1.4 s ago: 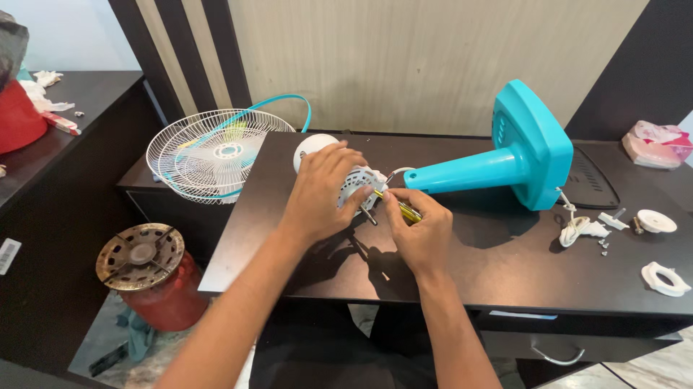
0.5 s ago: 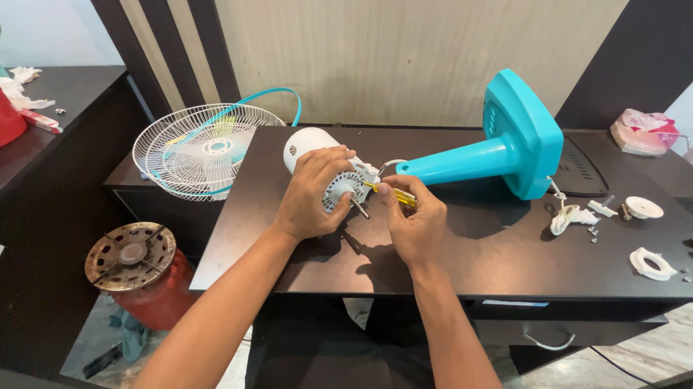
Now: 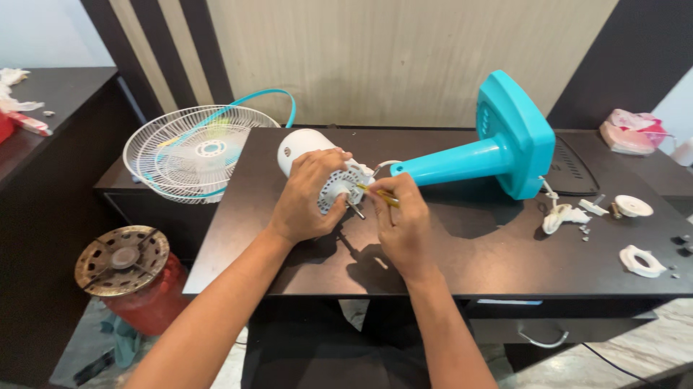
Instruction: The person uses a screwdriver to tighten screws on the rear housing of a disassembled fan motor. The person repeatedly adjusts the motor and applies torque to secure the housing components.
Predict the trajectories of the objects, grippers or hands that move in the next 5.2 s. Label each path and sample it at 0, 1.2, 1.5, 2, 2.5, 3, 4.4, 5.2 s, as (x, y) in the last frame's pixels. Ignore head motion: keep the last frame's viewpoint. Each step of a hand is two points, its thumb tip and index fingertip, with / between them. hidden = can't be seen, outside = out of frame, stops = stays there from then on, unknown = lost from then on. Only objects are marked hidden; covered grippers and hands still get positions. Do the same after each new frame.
yellow-handled screwdriver: (378, 194) (372, 186) (370, 189) (394, 178) (383, 192) (375, 186) stops
left hand: (342, 197)/(345, 167) (341, 194)/(351, 167) (341, 192)/(347, 168) (340, 178)/(351, 166) (334, 169)/(343, 157) (330, 184)/(341, 159) stops
right hand: (371, 194)/(377, 187) (372, 198)/(392, 189) (374, 192)/(383, 187) (400, 188)/(415, 189) (382, 186)/(384, 185) (376, 188)/(380, 177) (380, 188)/(381, 179) (374, 189)/(375, 179)

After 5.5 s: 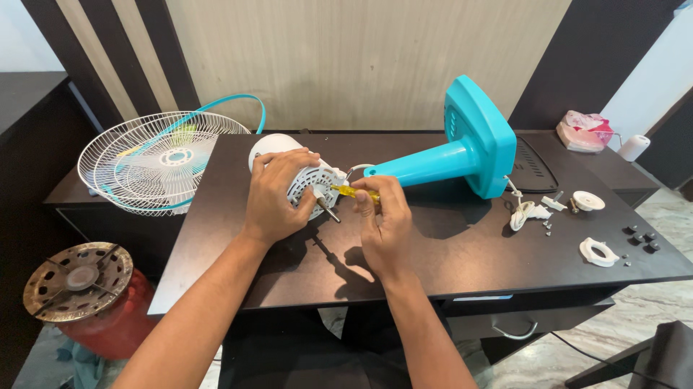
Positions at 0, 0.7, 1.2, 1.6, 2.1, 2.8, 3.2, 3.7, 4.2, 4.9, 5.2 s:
right hand: (356, 190)/(355, 184) (351, 202)/(361, 188) (350, 204)/(350, 193) (353, 202)/(348, 187) (349, 204)/(355, 184) (355, 199)/(363, 181) (354, 199)/(361, 184) (360, 197)/(365, 182) (357, 198)/(362, 185) (361, 197)/(365, 184) (354, 201)/(361, 189)

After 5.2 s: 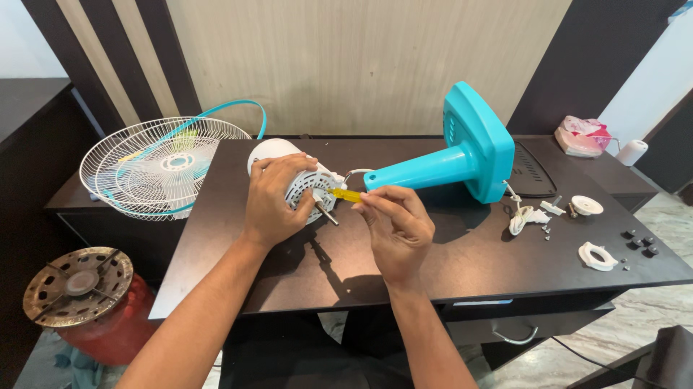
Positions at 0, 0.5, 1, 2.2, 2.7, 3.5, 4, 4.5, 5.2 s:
yellow-handled screwdriver: (346, 196) (348, 195) (346, 195) (349, 196) (347, 196) (359, 201) (360, 203) (358, 194) (352, 191)
left hand: (308, 191)/(314, 168) (308, 191)/(314, 168) (309, 191)/(314, 167) (308, 191)/(314, 167) (312, 194)/(320, 172) (312, 196)/(320, 183) stops
right hand: (353, 205)/(361, 194) (359, 203)/(362, 189) (356, 206)/(357, 195) (356, 207)/(366, 188) (353, 207)/(360, 192) (370, 198)/(379, 184) (370, 198)/(377, 185) (379, 193)/(390, 185) (369, 194)/(378, 191)

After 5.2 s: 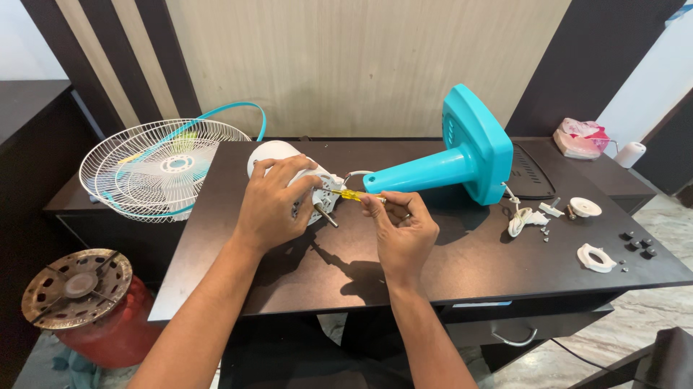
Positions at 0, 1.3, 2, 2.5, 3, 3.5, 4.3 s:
right hand: (369, 197)/(378, 194) (355, 207)/(367, 197) (353, 208)/(366, 198) (351, 209)/(365, 191) (345, 212)/(354, 193) (368, 200)/(380, 187) (367, 200)/(377, 190)

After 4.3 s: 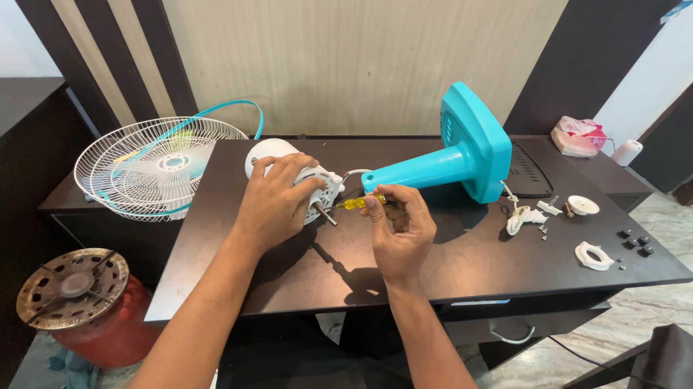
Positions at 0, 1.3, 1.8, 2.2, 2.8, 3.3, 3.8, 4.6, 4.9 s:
yellow-handled screwdriver: (355, 203) (350, 197) (348, 199) (350, 199) (341, 199) (370, 197) (358, 197) (351, 198) (350, 198)
right hand: (367, 198)/(377, 189) (362, 194)/(361, 193) (357, 198)/(360, 194) (350, 205)/(355, 190) (346, 215)/(341, 214) (367, 198)/(378, 181) (355, 202)/(366, 181) (350, 202)/(356, 187) (348, 204)/(354, 187)

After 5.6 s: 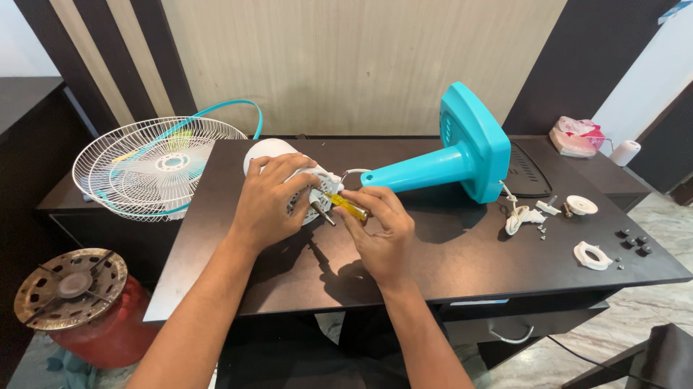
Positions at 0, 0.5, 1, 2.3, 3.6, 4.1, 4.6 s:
yellow-handled screwdriver: (341, 202) (346, 194) (343, 197) (343, 195) (341, 199) (340, 197) (356, 202)
right hand: (336, 211)/(346, 191) (351, 202)/(356, 173) (346, 206)/(353, 189) (349, 206)/(355, 187) (347, 208)/(360, 191) (354, 207)/(349, 201) (371, 199)/(374, 186)

